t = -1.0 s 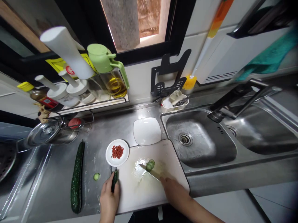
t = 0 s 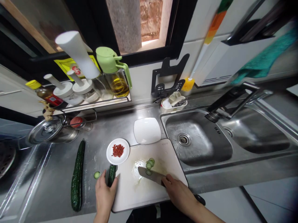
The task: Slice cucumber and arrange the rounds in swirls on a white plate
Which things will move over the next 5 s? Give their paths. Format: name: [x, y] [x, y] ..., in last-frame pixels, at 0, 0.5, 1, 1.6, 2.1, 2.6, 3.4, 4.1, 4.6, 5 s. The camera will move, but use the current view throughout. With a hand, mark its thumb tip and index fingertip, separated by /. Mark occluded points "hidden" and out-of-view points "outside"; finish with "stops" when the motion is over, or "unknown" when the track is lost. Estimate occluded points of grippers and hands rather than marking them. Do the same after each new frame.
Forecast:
kitchen knife: [151, 175] [158, 174] [158, 184] [159, 185] [156, 178] [151, 175] [152, 176] [158, 181] stops
cucumber with a cut end: [111, 180] [110, 192] stops
cucumber slice: hidden hidden hidden hidden [141, 167] [140, 167] [140, 167] [129, 168] stops
left hand: [115, 176]/[106, 169] [149, 169]/[147, 163] [147, 167]/[148, 162] [148, 167]/[150, 170] [139, 167]/[138, 172] [136, 167]/[138, 170] [137, 167]/[138, 170] [125, 169]/[127, 171] [141, 167]/[141, 163] [145, 167]/[148, 165]
right hand: [174, 188]/[164, 184] [175, 184]/[163, 176] [179, 191]/[167, 187] [182, 195]/[170, 191] [173, 192]/[168, 193] [170, 193]/[160, 187] [168, 197]/[158, 185] [179, 200]/[169, 195] stops

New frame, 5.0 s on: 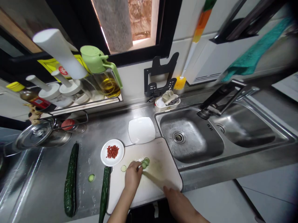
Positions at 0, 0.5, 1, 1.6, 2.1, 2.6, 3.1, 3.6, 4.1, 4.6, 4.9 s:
kitchen knife: [154, 180] [154, 180] [154, 180] [155, 177] [150, 176] [150, 177] [152, 178] [155, 180] stops
cucumber slice: hidden [144, 166] [141, 169] [139, 169] [139, 169] [139, 169] [139, 169] [124, 167] stops
left hand: [140, 167]/[143, 165] [141, 167]/[142, 168] [139, 169]/[138, 173] [135, 169]/[136, 173] [134, 169]/[136, 173] [135, 169]/[136, 173] [135, 169]/[136, 174] [120, 168]/[121, 170] [141, 167]/[141, 165] [142, 166]/[143, 168] [137, 167]/[138, 169]
right hand: [175, 198]/[164, 192] [175, 197]/[165, 193] [175, 196]/[165, 192] [176, 196]/[166, 193] [169, 192]/[159, 187] [167, 193]/[159, 188] [171, 194]/[161, 187] [174, 197]/[165, 192] stops

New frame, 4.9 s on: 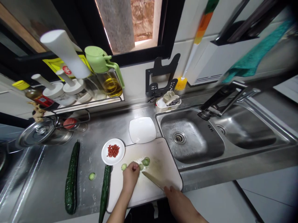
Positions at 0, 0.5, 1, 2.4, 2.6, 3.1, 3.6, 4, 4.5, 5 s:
kitchen knife: [154, 180] [149, 174] [148, 174] [152, 177] stops
cucumber slice: [141, 167] [139, 168] [138, 168] [125, 166] stops
left hand: [137, 166]/[139, 168] [135, 168]/[137, 170] [134, 167]/[136, 170] [124, 165]/[125, 163] [137, 163]/[139, 159] [140, 163]/[143, 164] [140, 163]/[138, 165] [136, 167]/[136, 167] [138, 165]/[137, 167] [139, 166]/[138, 168]
right hand: [175, 196]/[165, 192] [169, 195]/[158, 185] [167, 193]/[156, 185] [171, 195]/[162, 189] [171, 196]/[162, 188] [172, 196]/[164, 191] stops

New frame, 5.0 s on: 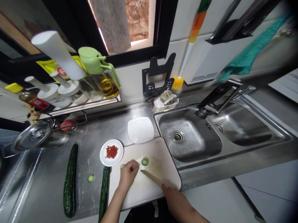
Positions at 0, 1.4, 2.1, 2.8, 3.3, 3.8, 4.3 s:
kitchen knife: [152, 178] [153, 178] [153, 178] [149, 175] [146, 174] [146, 175] [151, 177]
thin curved cucumber sliver: [139, 164] [157, 148] stops
cucumber slice: hidden hidden [143, 163] [137, 166] [136, 166] [137, 166] [126, 166]
left hand: [138, 166]/[137, 169] [149, 151]/[151, 147] [141, 164]/[143, 163] [133, 167]/[135, 168] [132, 167]/[135, 168] [132, 167]/[135, 167] [124, 168]/[124, 167]
right hand: [173, 196]/[163, 190] [171, 193]/[163, 188] [172, 195]/[163, 188] [169, 193]/[159, 186] [163, 191]/[154, 183] [162, 191]/[154, 183] [170, 195]/[160, 187]

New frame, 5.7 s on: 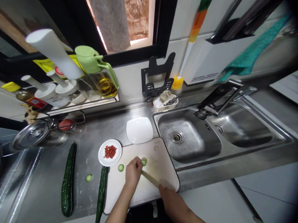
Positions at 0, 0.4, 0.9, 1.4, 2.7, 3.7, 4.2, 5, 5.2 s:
kitchen knife: [150, 178] [150, 178] [150, 178] [149, 178] [150, 179] [144, 179] [149, 182] stops
cucumber slice: hidden hidden hidden [140, 161] [135, 172] [134, 173] [122, 167] stops
left hand: [140, 164]/[141, 165] [140, 163]/[142, 164] [140, 163]/[141, 165] [136, 162]/[137, 163] [131, 173]/[133, 172] [130, 173]/[132, 173] [119, 169]/[120, 168] [133, 167]/[135, 165] [133, 167]/[135, 163]
right hand: [168, 194]/[160, 190] [168, 195]/[160, 189] [168, 196]/[160, 189] [169, 196]/[160, 189] [169, 197]/[159, 190] [161, 195]/[153, 187] [168, 198]/[158, 189] [169, 198]/[160, 192] [169, 198]/[160, 193]

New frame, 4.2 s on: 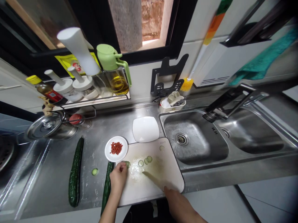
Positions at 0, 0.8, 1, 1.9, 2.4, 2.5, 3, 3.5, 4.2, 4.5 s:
kitchen knife: [154, 180] [154, 180] [154, 181] [152, 174] [150, 172] [150, 172] [156, 177] stops
cucumber slice: [141, 163] [141, 163] [141, 163] [141, 165] [141, 165] [141, 165] [138, 164] [127, 164] stops
left hand: [125, 166]/[126, 165] [138, 165]/[140, 163] [138, 164]/[140, 161] [136, 165]/[139, 164] [136, 165]/[139, 164] [136, 165]/[139, 164] [135, 164]/[136, 164] [124, 165]/[124, 164] [144, 162]/[146, 159] [144, 163]/[146, 162]
right hand: [173, 198]/[163, 189] [175, 197]/[165, 192] [175, 197]/[165, 192] [169, 191]/[160, 184] unknown

